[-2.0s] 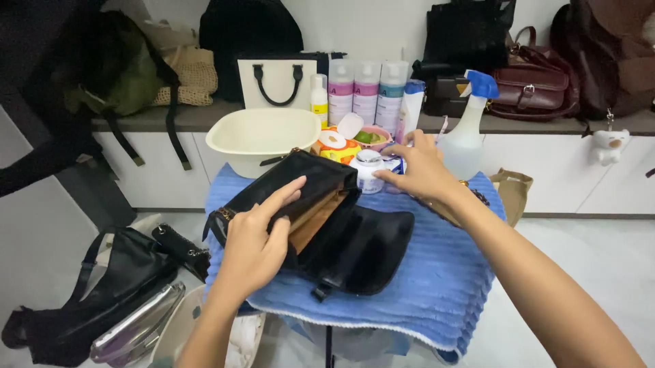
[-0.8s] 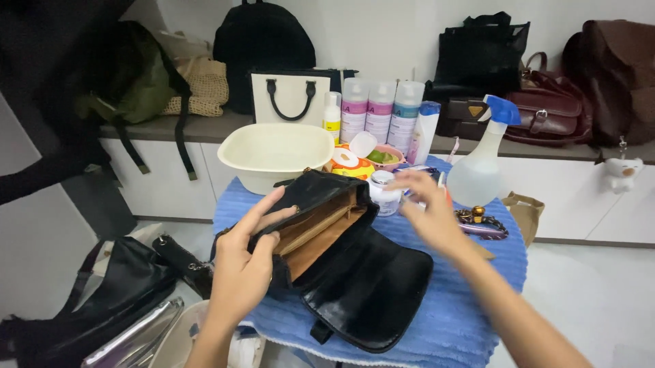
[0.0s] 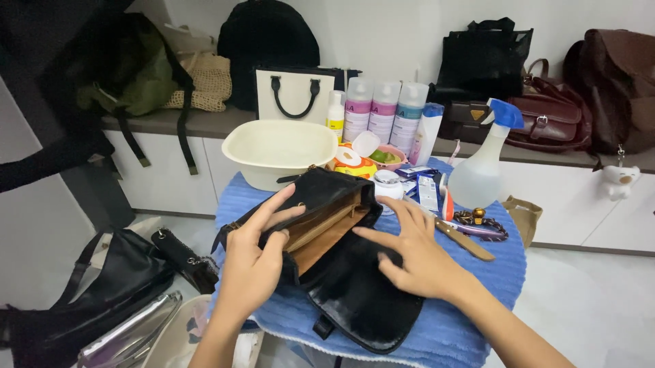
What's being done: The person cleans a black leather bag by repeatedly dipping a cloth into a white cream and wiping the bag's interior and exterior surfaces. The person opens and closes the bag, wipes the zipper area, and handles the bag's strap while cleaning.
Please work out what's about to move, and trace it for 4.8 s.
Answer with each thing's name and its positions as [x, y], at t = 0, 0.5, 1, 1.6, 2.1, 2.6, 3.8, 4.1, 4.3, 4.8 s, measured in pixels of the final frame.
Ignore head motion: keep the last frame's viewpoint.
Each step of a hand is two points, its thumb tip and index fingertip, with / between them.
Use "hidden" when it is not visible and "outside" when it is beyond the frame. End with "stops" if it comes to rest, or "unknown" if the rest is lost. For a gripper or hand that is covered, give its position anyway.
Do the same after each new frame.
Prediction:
black leather flap handbag: [325, 248] [325, 250] [327, 252] [332, 253] [329, 255] [335, 247] [327, 243] [342, 238] [345, 237] [349, 234]
left hand: [279, 234]/[295, 185] [283, 236]/[295, 186] [288, 242]/[301, 189] [294, 253]/[313, 201] [297, 254]/[317, 204] [343, 161]/[368, 150] [383, 213]/[391, 157] [390, 191]/[401, 153] [390, 189]/[419, 155] [394, 189]/[418, 153]
right hand: [383, 258]/[353, 234] [344, 298]/[361, 234] [362, 257]/[367, 225] [370, 261]/[360, 236] [354, 275]/[355, 228] [367, 316]/[333, 242] [342, 314]/[360, 258] [369, 310]/[353, 259] [360, 290]/[348, 265] [365, 312]/[351, 254]

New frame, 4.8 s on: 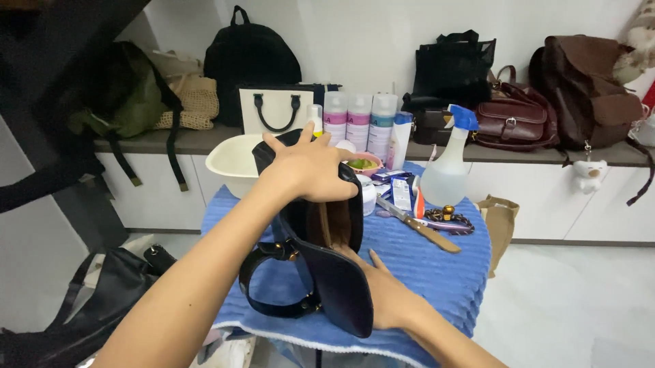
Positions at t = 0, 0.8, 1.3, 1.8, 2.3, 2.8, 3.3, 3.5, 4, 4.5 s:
black leather flap handbag: [317, 233] [303, 232] [298, 232] [284, 240] [267, 260] [303, 269] [319, 278] [321, 274] [318, 272] [320, 266]
left hand: [347, 188]/[372, 157] [335, 195]/[344, 160] [333, 201]/[342, 160] [315, 200]/[329, 153] [265, 177]/[270, 150] [236, 198]/[253, 162] [273, 279]/[256, 191] [277, 254]/[271, 214] [282, 254]/[280, 224] [280, 259]/[277, 238]
right hand: [338, 306]/[325, 254] [330, 302]/[323, 261] [330, 250]/[289, 259] [281, 282]/[264, 250] [269, 306]/[300, 265] [326, 273]/[318, 259] [329, 265]/[350, 181] [341, 253]/[343, 214] [338, 248]/[340, 225] [355, 184]/[356, 173]

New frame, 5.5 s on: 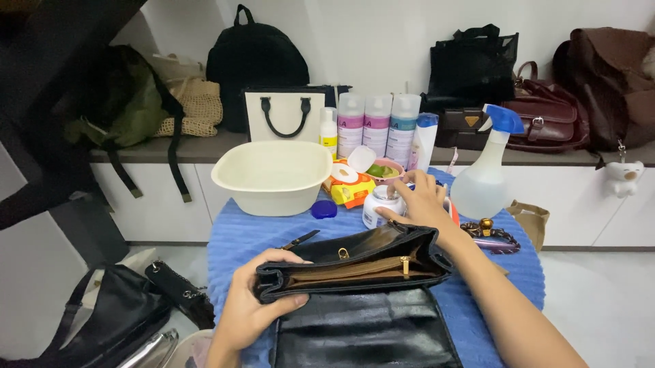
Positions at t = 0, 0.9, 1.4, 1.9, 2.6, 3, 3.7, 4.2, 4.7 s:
black leather flap handbag: [356, 296] [356, 298] [364, 303] [360, 313] [354, 318] [351, 313] stops
right hand: [378, 210]/[386, 195] [382, 213]/[383, 186] [419, 289]/[423, 225] [417, 289]/[423, 215] [350, 318]/[392, 226] [338, 325]/[372, 223] [322, 348]/[350, 240] [355, 292]/[410, 210] [341, 342]/[364, 237]

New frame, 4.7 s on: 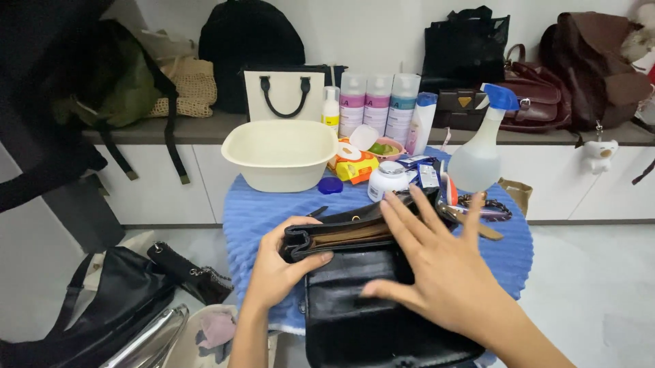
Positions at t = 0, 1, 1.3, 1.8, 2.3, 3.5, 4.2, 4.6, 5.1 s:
right hand: [362, 292]/[383, 200] [345, 323]/[342, 223] [361, 307]/[370, 209] [434, 243]/[426, 194] [452, 252]/[435, 214] [394, 172]/[389, 160] [383, 186]/[390, 176] [385, 188]/[394, 178] [399, 179]/[396, 161]

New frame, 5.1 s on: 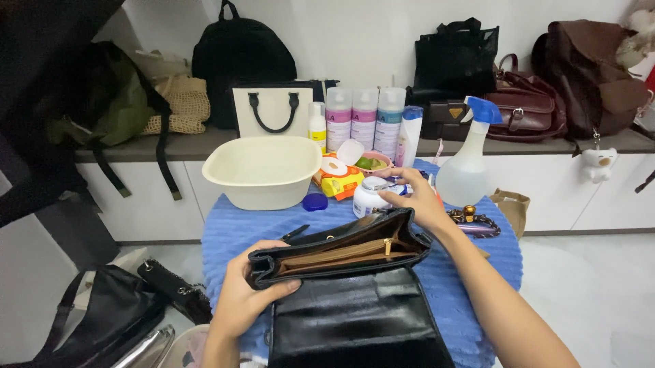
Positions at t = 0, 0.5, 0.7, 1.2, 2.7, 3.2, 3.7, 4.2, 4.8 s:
black leather flap handbag: [344, 284] [342, 284] [342, 283] [344, 286] [341, 293] [340, 291] [345, 292] stops
right hand: [382, 195]/[379, 177] [419, 180]/[416, 181] [444, 248]/[418, 230] [430, 305]/[418, 258] [320, 363]/[349, 270] [360, 323]/[411, 255] [265, 361]/[285, 276] [391, 278]/[403, 283] [346, 330]/[355, 272]

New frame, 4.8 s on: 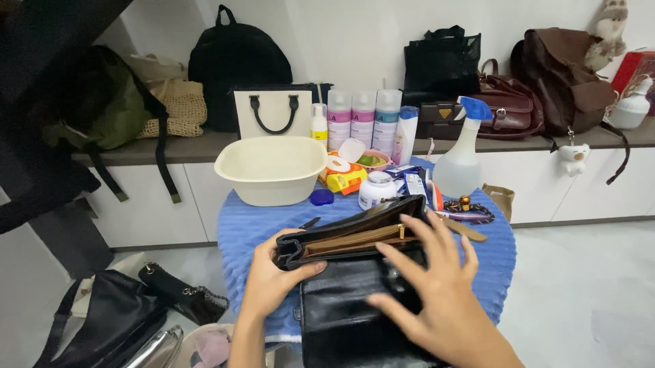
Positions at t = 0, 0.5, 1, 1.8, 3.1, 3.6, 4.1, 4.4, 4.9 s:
black leather flap handbag: [363, 274] [365, 272] [369, 273] [370, 273] [359, 256] [357, 257] [361, 258] [366, 260] [359, 265]
left hand: [325, 265]/[315, 239] [315, 259]/[311, 244] [304, 250]/[307, 244] [313, 263]/[310, 241] [320, 263]/[308, 238] [318, 272]/[306, 243] [323, 266]/[309, 238] [326, 262]/[314, 235] [328, 261]/[319, 231]
right hand: [371, 301]/[376, 249] [297, 327]/[298, 255] [257, 346]/[284, 256] [277, 338]/[299, 254] [377, 177]/[369, 169] [375, 177]/[372, 175] [402, 130]/[399, 112] [405, 189]/[403, 181] [357, 270]/[359, 203]

